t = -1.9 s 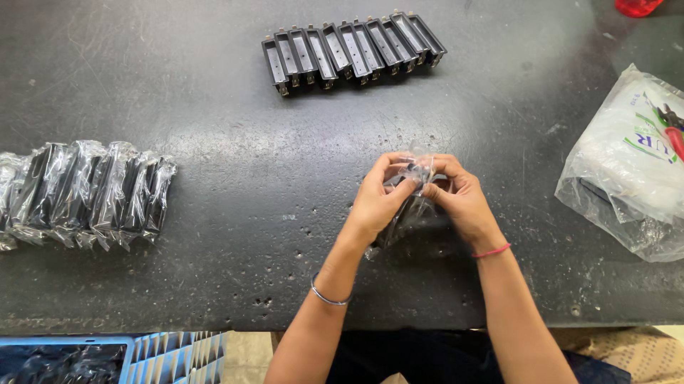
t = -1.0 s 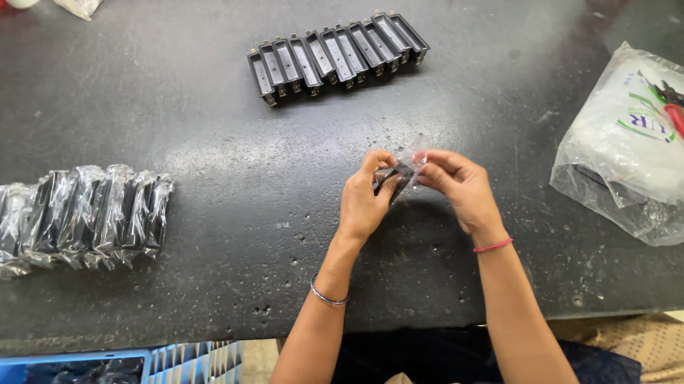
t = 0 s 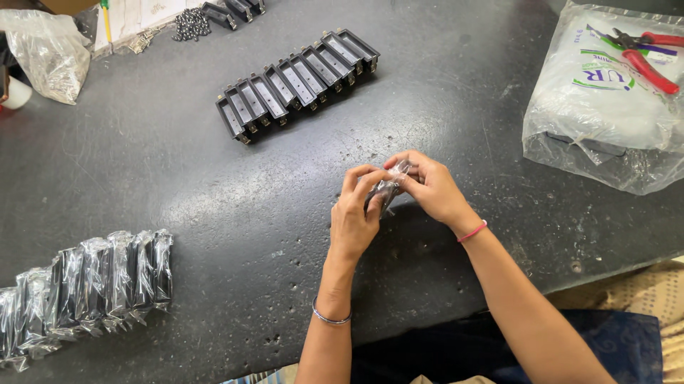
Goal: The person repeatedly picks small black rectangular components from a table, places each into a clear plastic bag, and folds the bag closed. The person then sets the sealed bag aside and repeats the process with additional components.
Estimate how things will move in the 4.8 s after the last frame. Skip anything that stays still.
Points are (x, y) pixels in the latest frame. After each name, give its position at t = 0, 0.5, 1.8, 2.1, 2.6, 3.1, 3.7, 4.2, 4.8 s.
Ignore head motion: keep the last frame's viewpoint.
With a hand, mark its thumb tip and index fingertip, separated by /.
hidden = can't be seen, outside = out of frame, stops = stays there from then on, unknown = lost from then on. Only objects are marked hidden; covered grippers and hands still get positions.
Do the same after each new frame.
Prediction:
black rectangular component in clear wrap: (384, 192) (385, 192) (384, 194) (380, 194) (382, 190) (389, 175) (135, 212) (60, 282) (52, 298)
left hand: (380, 195)/(386, 174) (378, 195)/(389, 171) (383, 198)/(386, 188) (388, 191)/(372, 182) (390, 188)/(374, 173) (397, 182)/(373, 158) (138, 212)/(117, 189) (68, 255)/(41, 242) (30, 232)/outside
right hand: (393, 175)/(388, 166) (397, 181)/(391, 170) (395, 175)/(388, 170) (391, 174)/(394, 165) (397, 174)/(396, 172) (402, 168)/(402, 163) (402, 161)/(397, 158) (412, 156)/(408, 155) (397, 176)/(393, 171)

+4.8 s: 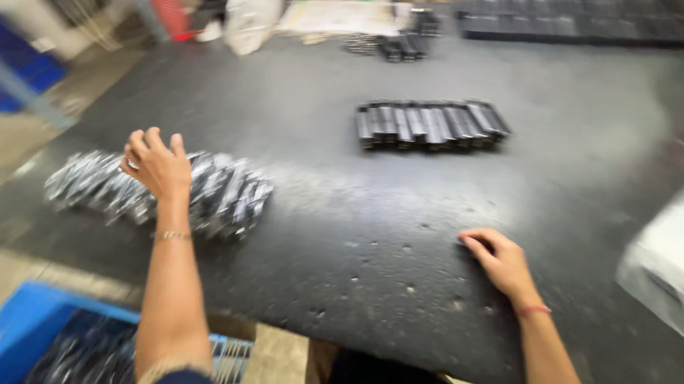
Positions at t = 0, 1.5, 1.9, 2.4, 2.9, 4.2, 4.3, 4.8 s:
black rectangular component: (466, 124) (471, 122) (480, 157) (483, 203) (483, 193) stops
black rectangular component: (480, 121) (482, 116) (493, 153) (507, 210) (510, 198) stops
black rectangular component: (495, 119) (496, 116) (509, 152) (520, 207) (525, 202) stops
left hand: (180, 128)/(156, 121) (448, 187)/(449, 183) (443, 185)/(445, 180) (430, 186)/(432, 180) (429, 182)/(430, 174) (461, 220)/(457, 207) (459, 205)/(458, 203) (464, 197)/(460, 208)
right hand: (469, 240)/(465, 235) (469, 155)/(475, 136) (484, 200)/(486, 178) (487, 259)/(494, 232) outside (461, 221)/(458, 219) (465, 220)/(465, 216) (480, 206)/(478, 216)

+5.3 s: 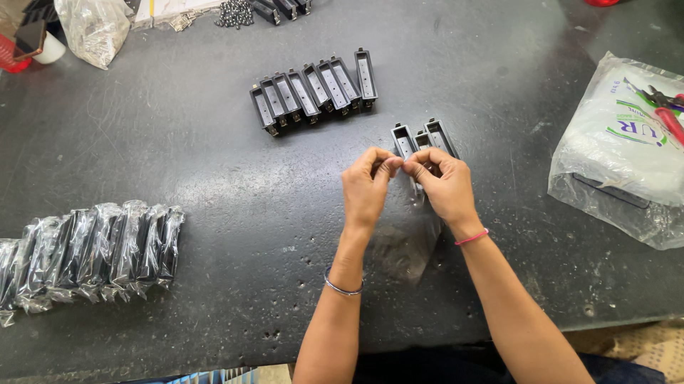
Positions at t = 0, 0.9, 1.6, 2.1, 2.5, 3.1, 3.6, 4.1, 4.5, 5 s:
clear plastic bag: (404, 226) (408, 229) (391, 190) (381, 216) (412, 187) (441, 157) (410, 182) (376, 191) (347, 187) (326, 189)
left hand: (395, 158)/(394, 159) (385, 148)/(384, 165) (351, 153)/(351, 165) (357, 144)/(365, 154) (407, 171)/(413, 173) (443, 223)/(441, 229) (367, 160)/(363, 166) (342, 156)/(339, 158) (320, 156)/(288, 141) (362, 190)/(362, 158)
right hand: (405, 165)/(407, 168) (411, 158)/(402, 159) (440, 159)/(437, 175) (419, 169)/(405, 179) (424, 186)/(410, 173) (405, 169)/(431, 114) (372, 212)/(372, 172) (364, 232)/(352, 182) (364, 238)/(356, 177) (378, 208)/(375, 179)

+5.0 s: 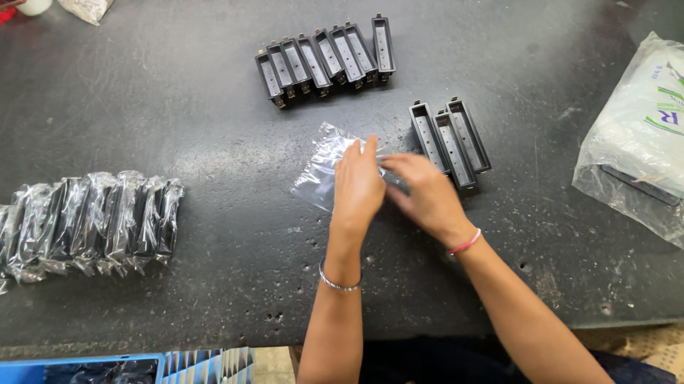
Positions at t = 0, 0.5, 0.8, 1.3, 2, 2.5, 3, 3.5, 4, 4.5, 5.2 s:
black rectangular component: (427, 137) (424, 135) (406, 151) (396, 176) (385, 171) (377, 168) (367, 172) (367, 190) (367, 190) (366, 186) (384, 173)
clear plastic bag: (333, 169) (324, 157) (314, 157) (316, 157) (348, 160) (350, 154) (360, 158) (370, 186) (365, 179) (367, 178) (376, 159)
left hand: (370, 171)/(372, 137) (357, 144)/(356, 131) (346, 145)/(344, 131) (354, 141)/(352, 132) (394, 155)/(389, 142) (390, 151)/(388, 126) (359, 162)/(375, 153) (359, 144)/(328, 126) (339, 136)/(336, 147) (364, 146)/(357, 149) (336, 117)/(329, 114)
right hand: (387, 190)/(386, 160) (418, 164)/(429, 160) (408, 165)/(416, 165) (412, 163)/(413, 166) (393, 183)/(394, 169) (401, 178)/(389, 169) (426, 152)/(410, 147) (434, 145)/(418, 141) (415, 159)/(406, 152) (407, 166)/(405, 153) (404, 158)/(398, 150)

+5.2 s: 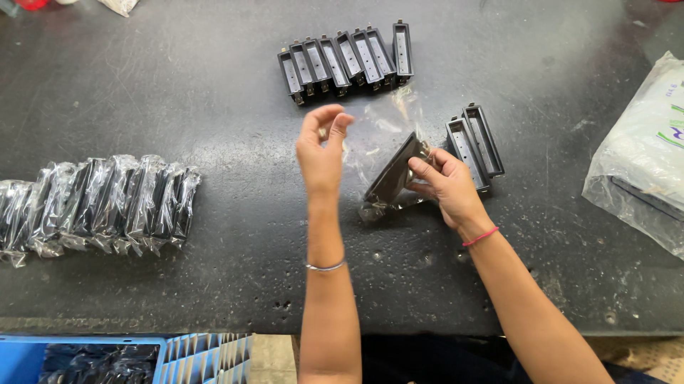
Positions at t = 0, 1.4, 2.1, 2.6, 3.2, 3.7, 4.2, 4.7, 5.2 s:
black rectangular component: (397, 173) (402, 178) (400, 166) (410, 160) (404, 178) (407, 180) (403, 180) (406, 183) (410, 184)
clear plastic bag: (389, 160) (403, 171) (405, 157) (413, 155) (408, 171) (412, 175) (407, 176) (405, 180) (410, 181)
left hand: (352, 116)/(345, 114) (414, 151)/(407, 117) (411, 146)/(401, 131) (410, 158)/(404, 144) (398, 181)/(395, 161) (394, 183)/(405, 161) (389, 179)/(401, 161) (400, 182)/(398, 161) (396, 182)/(409, 164)
right hand: (415, 161)/(410, 153) (425, 164)/(413, 153) (433, 152)/(431, 138) (431, 151)/(427, 136) (415, 163)/(404, 156) (411, 163)/(413, 161) (419, 163)/(407, 164) (411, 168)/(406, 161) (414, 160)/(410, 161)

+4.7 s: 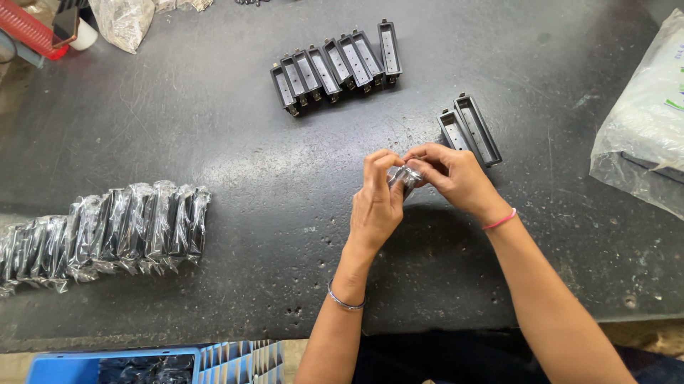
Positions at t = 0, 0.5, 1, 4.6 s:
black rectangular component: (403, 181) (406, 182) (405, 181) (209, 202)
clear plastic bag: (404, 178) (408, 179) (407, 178) (209, 201)
left hand: (402, 180)/(396, 160) (397, 181)/(408, 162) (401, 178)/(404, 160) (213, 198)/(192, 181)

